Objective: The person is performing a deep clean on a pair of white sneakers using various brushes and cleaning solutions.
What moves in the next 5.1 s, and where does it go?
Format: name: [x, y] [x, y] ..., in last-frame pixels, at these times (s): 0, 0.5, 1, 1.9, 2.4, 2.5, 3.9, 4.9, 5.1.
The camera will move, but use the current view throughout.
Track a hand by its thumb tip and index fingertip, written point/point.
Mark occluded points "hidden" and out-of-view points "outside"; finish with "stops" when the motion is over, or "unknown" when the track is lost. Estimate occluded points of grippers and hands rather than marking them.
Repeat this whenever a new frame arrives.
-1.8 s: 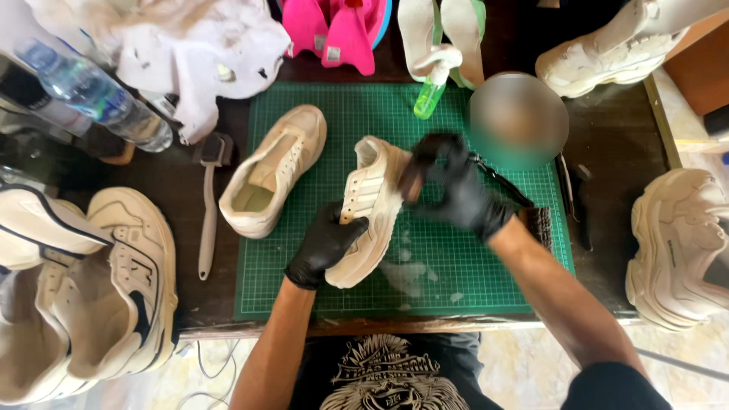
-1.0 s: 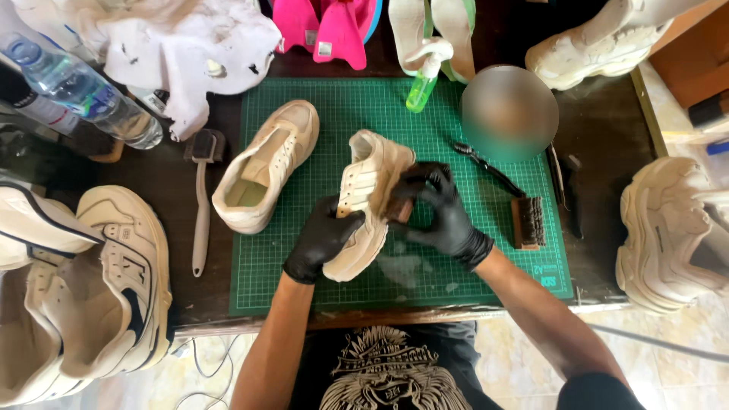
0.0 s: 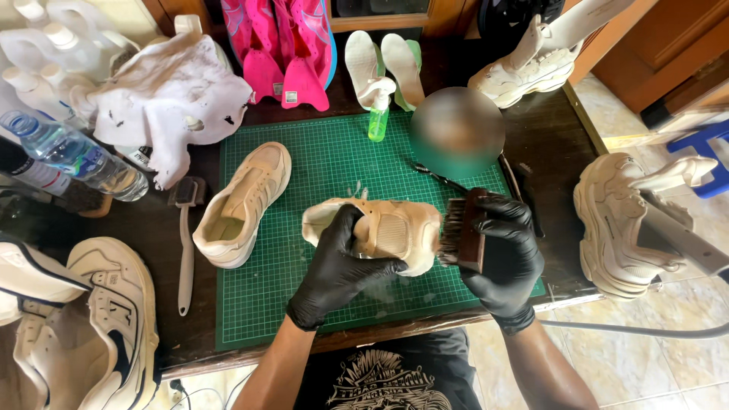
white striped sneaker: [374, 233] [358, 210] [348, 232] [332, 249] [344, 241] [350, 241] [342, 245] [347, 225] [344, 221]
wooden block scrub brush: [464, 231] hidden [317, 186] [280, 193] [240, 160] [230, 138] hidden [215, 218] [250, 252]
left hand: [401, 260]/[371, 234] [388, 231]/[363, 199] [367, 228]/[366, 222] [354, 241]/[350, 245] [357, 240]/[358, 249] [361, 247]/[360, 254] [369, 250]/[350, 258] [361, 201]/[359, 213] [357, 197]/[356, 209]
right hand: [458, 271]/[478, 229] [415, 215]/[438, 181] [383, 257]/[385, 220] [378, 262]/[377, 227] [398, 239]/[398, 198] [406, 221]/[402, 180] [380, 229]/[377, 190] [361, 251]/[370, 217] [353, 261]/[360, 230]

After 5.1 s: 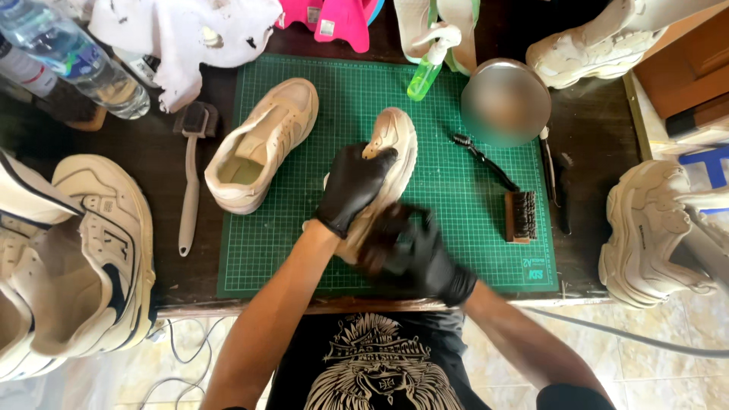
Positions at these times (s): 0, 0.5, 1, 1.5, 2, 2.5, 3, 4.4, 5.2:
white striped sneaker: [374, 182] [363, 185] [370, 183] [382, 164] [387, 171] [368, 182] [368, 175] [364, 187] [365, 190]
wooden block scrub brush: [380, 241] [400, 217] [397, 251] [468, 177] [492, 147] stops
thin black detail brush: [486, 162] [486, 162] [486, 162] [486, 162] [498, 164] [471, 164] [541, 113] [472, 165] [463, 178]
left hand: [394, 158]/[388, 172] [404, 194]/[376, 167] [390, 181]/[370, 155] [366, 189]/[368, 150] [376, 173]/[377, 161] [393, 177]/[378, 144] [388, 182]/[396, 145] [404, 167]/[404, 141] [404, 170]/[406, 152]
right hand: [385, 230]/[403, 199] [387, 230]/[397, 201] [379, 266]/[389, 243] [471, 156]/[460, 157] [488, 154]/[490, 159] [461, 166]/[469, 125] [535, 113]/[540, 118] [447, 156]/[463, 167] [435, 169]/[448, 186]

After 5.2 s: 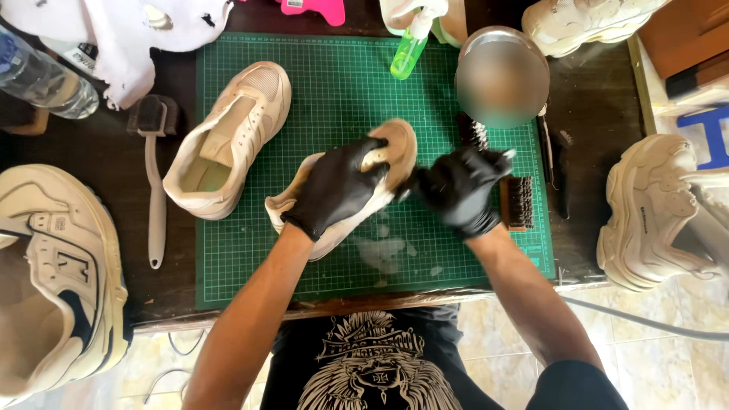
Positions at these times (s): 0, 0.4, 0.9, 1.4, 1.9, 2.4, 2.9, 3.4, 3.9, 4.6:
white striped sneaker: [346, 190] [340, 185] [341, 185] [347, 174] [360, 176] [365, 178] [354, 174] [348, 176] stops
thin black detail brush: [453, 174] [445, 168] [441, 156] [453, 145] [449, 146] [461, 142] [486, 142] [431, 155] [426, 146] [440, 119]
left hand: [387, 167]/[389, 145] [379, 156]/[376, 135] [379, 154]/[375, 134] [390, 156]/[384, 130] [378, 221]/[354, 191] [363, 236]/[351, 228] [338, 215]/[324, 218] [350, 200]/[330, 211] [361, 205]/[341, 219] [362, 207]/[341, 221]
right hand: [421, 166]/[436, 184] [418, 156]/[426, 179] [415, 144]/[429, 162] [419, 140]/[436, 154] [416, 139]/[433, 149] [423, 136]/[442, 143] [447, 125]/[459, 146] [399, 147]/[418, 163] [401, 135]/[417, 149] [411, 122]/[425, 139]

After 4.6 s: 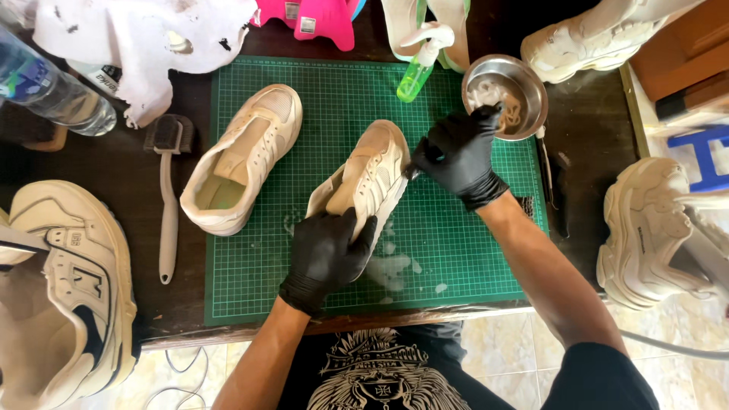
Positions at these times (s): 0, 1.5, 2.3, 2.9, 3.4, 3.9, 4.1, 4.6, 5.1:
thin black detail brush: [452, 142] [436, 197] [440, 192] [442, 188] [430, 207] [422, 224] [412, 244] [431, 198] [436, 156]
left hand: [377, 225]/[356, 239] [358, 230]/[339, 250] [342, 225]/[331, 246] [346, 223]/[336, 243] [357, 228]/[343, 244] [352, 224]/[340, 240] [349, 222]/[336, 242] [343, 219]/[333, 243] [348, 224]/[336, 246]
right hand: [424, 145]/[437, 161] [392, 202]/[408, 222] [403, 191]/[415, 213] [405, 186]/[418, 209] [391, 209]/[405, 229] [392, 210]/[403, 232] [385, 224]/[399, 247] [401, 184]/[415, 213] [411, 152]/[424, 169]

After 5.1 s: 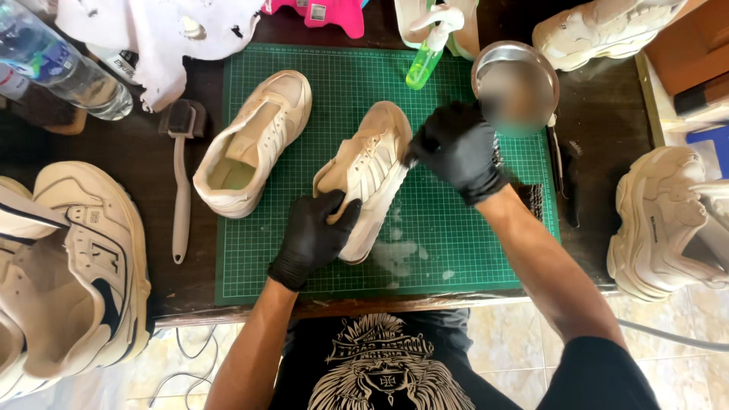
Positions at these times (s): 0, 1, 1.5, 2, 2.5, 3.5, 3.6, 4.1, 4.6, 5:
white striped sneaker: [366, 179] [370, 178] [371, 183] [380, 193] [390, 191] [379, 190] [377, 192] [358, 203] [365, 203] [380, 194]
thin black detail brush: [444, 136] [435, 188] [464, 200] [469, 235] [499, 213] [477, 219] [472, 208] [427, 211] [437, 170] [475, 211]
left hand: [356, 205]/[344, 226] [370, 209]/[357, 222] [376, 252]/[372, 228] [415, 226]/[406, 221] [423, 205]/[416, 203] [394, 188]/[391, 200] [384, 194]/[382, 202] [343, 203]/[342, 198] [361, 203]/[364, 207] [397, 179]/[398, 190]
right hand: [419, 133]/[432, 149] [396, 197]/[412, 216] [448, 182]/[455, 206] [438, 216]/[456, 239] [458, 206]/[475, 229] [441, 202]/[461, 229] [437, 193]/[459, 220] [403, 193]/[423, 212] [405, 172]/[426, 189] [426, 202]/[453, 226]

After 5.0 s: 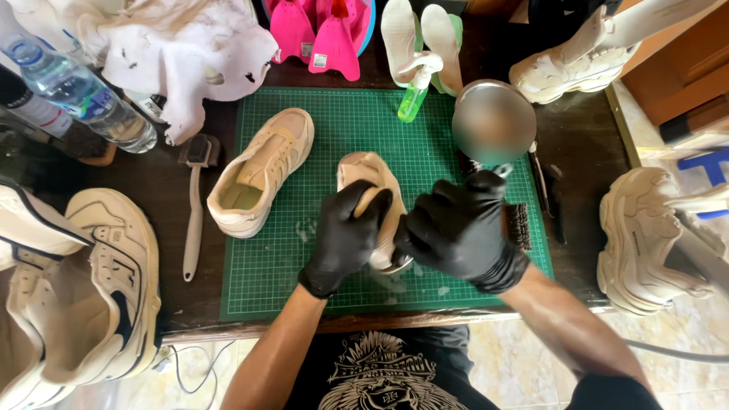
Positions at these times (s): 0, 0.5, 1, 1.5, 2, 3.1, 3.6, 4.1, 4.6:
white striped sneaker: [371, 210] [387, 196] [401, 200] [408, 215] [390, 223] [366, 218] stops
thin black detail brush: [449, 216] [496, 181] [507, 135] [518, 128] [488, 160] [456, 171] [441, 178] [429, 198] [433, 202]
left hand: [386, 196]/[387, 206] [413, 192]/[403, 172] [414, 214]/[403, 169] [423, 197]/[382, 169] [414, 206]/[371, 180] [398, 179]/[392, 167] [391, 157]/[379, 152] stops
right hand: [407, 210]/[431, 231] [446, 181]/[470, 197] [451, 148]/[478, 168] [448, 165]/[471, 180] [436, 172]/[462, 189] [416, 168]/[433, 175] [406, 174]/[422, 185] [400, 189]/[412, 199] [400, 194]/[416, 205]

